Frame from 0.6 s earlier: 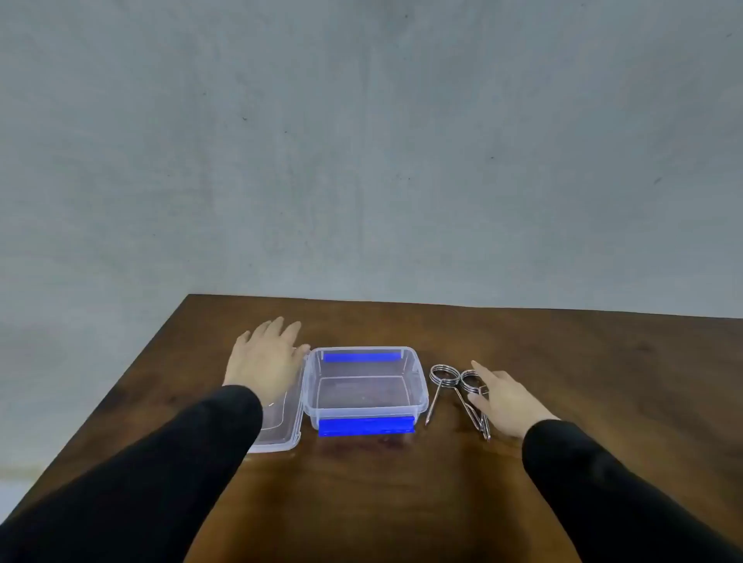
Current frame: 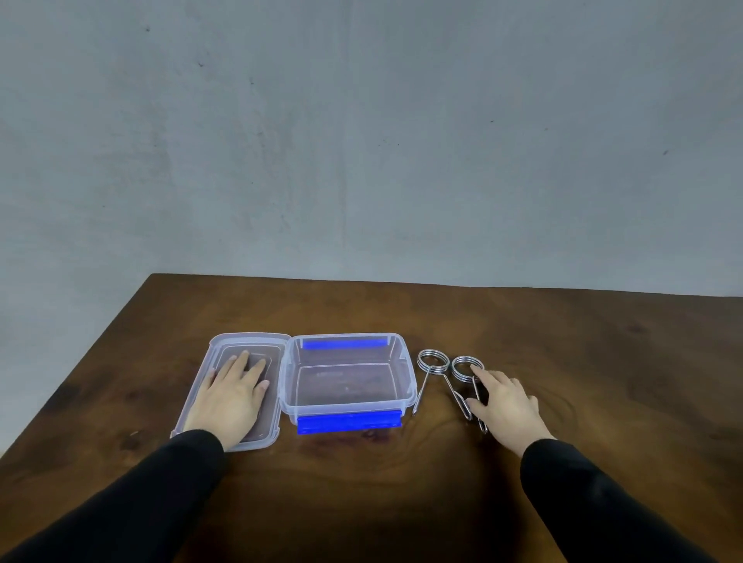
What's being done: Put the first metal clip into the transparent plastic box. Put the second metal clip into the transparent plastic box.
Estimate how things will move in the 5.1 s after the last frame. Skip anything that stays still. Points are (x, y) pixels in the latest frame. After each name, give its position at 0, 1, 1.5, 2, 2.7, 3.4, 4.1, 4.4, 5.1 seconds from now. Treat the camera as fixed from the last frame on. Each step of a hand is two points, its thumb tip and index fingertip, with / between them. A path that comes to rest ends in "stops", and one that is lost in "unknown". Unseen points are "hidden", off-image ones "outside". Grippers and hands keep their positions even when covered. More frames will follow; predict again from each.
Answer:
metal spring clip: (470, 384) (345, 340) (322, 386) (330, 389) stops
metal spring clip: (435, 375) (435, 375) (435, 375) (435, 375) (435, 375) (445, 370) (418, 315) (337, 367) (327, 383)
right hand: (468, 396)/(474, 364) (353, 350)/(340, 336) (327, 396)/(317, 382) (335, 401)/(320, 383) (434, 338)/(444, 325) (439, 382)/(458, 350) (423, 333)/(419, 307) (346, 377)/(327, 358) (337, 396)/(315, 364)

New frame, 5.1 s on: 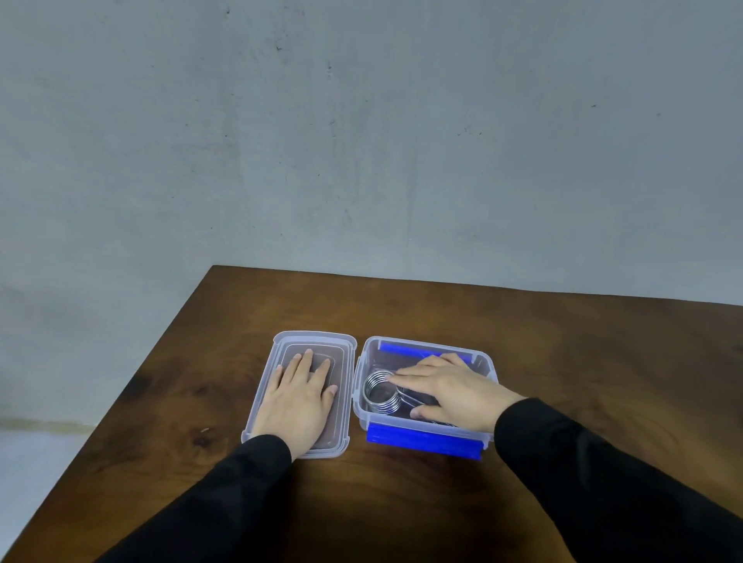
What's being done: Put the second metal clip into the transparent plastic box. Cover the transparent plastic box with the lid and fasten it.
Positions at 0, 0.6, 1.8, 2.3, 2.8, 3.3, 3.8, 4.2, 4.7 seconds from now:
transparent plastic lid: (302, 391) (302, 391) (292, 356) (432, 324) (432, 383) stops
left hand: (332, 381)/(327, 353) (331, 380)/(326, 354) (300, 392)/(302, 392) (344, 294)/(359, 291) (370, 358)/(367, 357) (369, 356)/(379, 361) (383, 345)/(367, 330) (382, 349)/(385, 341) (380, 341)/(379, 330)
right hand: (410, 407)/(385, 370) (430, 368)/(423, 340) (479, 368)/(481, 347) (491, 322)/(474, 322) (490, 370)/(495, 397) (487, 370)/(482, 382) (463, 349)/(462, 353) (461, 349)/(459, 344) (482, 359)/(476, 339)

